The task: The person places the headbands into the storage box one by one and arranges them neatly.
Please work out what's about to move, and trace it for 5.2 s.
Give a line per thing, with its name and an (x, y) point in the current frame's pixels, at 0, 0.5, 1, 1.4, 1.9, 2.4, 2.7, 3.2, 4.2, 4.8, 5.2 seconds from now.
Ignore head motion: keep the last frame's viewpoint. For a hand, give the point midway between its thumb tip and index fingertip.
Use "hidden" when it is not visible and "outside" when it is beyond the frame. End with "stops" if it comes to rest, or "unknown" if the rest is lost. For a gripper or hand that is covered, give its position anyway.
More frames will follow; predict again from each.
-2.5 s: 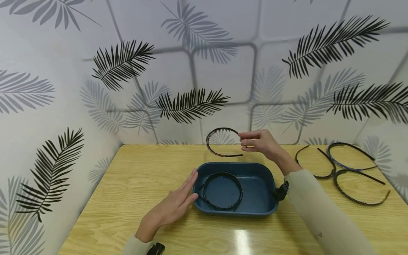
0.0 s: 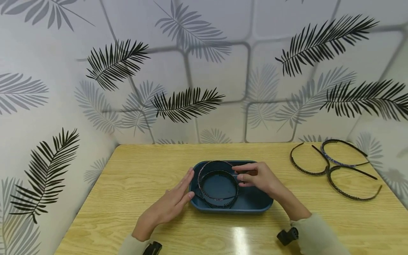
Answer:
right hand: (235, 169) (233, 172) (233, 173) (233, 173) (233, 173) (232, 174) (232, 172) (233, 175) (246, 166) (264, 157) (277, 154)

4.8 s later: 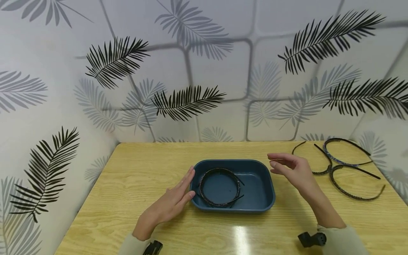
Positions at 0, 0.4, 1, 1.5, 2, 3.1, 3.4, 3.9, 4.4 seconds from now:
right hand: (266, 157) (279, 153) (294, 154) (310, 151) (319, 152) (327, 158) (324, 159) (323, 158) (319, 159)

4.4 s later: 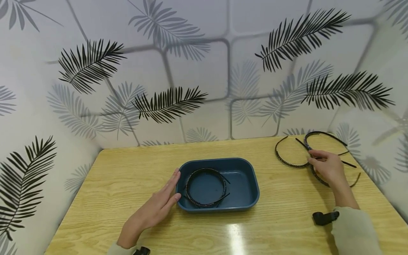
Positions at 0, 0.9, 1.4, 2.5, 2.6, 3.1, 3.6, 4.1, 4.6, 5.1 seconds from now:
black wavy toothed headband: (294, 152) (292, 156) (290, 153) (284, 147) (282, 148) (277, 147) (266, 148) (258, 150) (249, 153) (239, 158)
right hand: (300, 153) (299, 151) (298, 150) (294, 146) (292, 146) (287, 146) (278, 145) (271, 147) (263, 149) (253, 153)

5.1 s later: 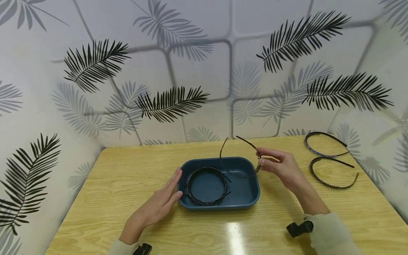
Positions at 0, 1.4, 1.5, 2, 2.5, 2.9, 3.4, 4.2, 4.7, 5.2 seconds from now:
black wavy toothed headband: (240, 157) (210, 175) (209, 177) (208, 183) stops
right hand: (254, 152) (226, 164) (224, 165) (222, 168) (221, 169) (221, 166) (220, 167) (220, 168) (228, 163) (249, 158)

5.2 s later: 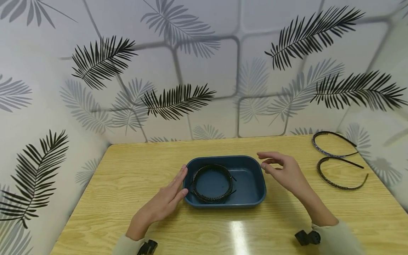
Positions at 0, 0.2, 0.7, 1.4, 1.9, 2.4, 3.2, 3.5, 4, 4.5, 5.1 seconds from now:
black toothed headband with brown tip: (342, 173) (342, 173) (342, 173) (342, 173) (342, 173) (342, 173) (335, 172) (336, 174) (333, 173) (326, 171) (316, 164)
right hand: (255, 157) (263, 157) (283, 162) (321, 170) (344, 171) (353, 176) (341, 172) (342, 171) (338, 171) (334, 167) (325, 161)

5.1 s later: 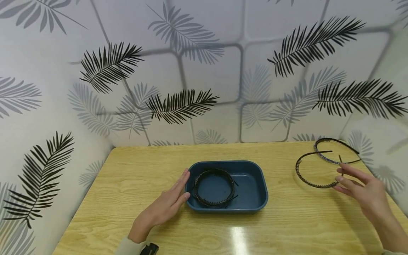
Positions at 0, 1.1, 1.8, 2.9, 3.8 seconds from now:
black toothed headband with brown tip: (319, 169) (294, 161) (277, 159) (242, 143) (226, 157)
right hand: (327, 167) (304, 158) (288, 156) (257, 141) (241, 153)

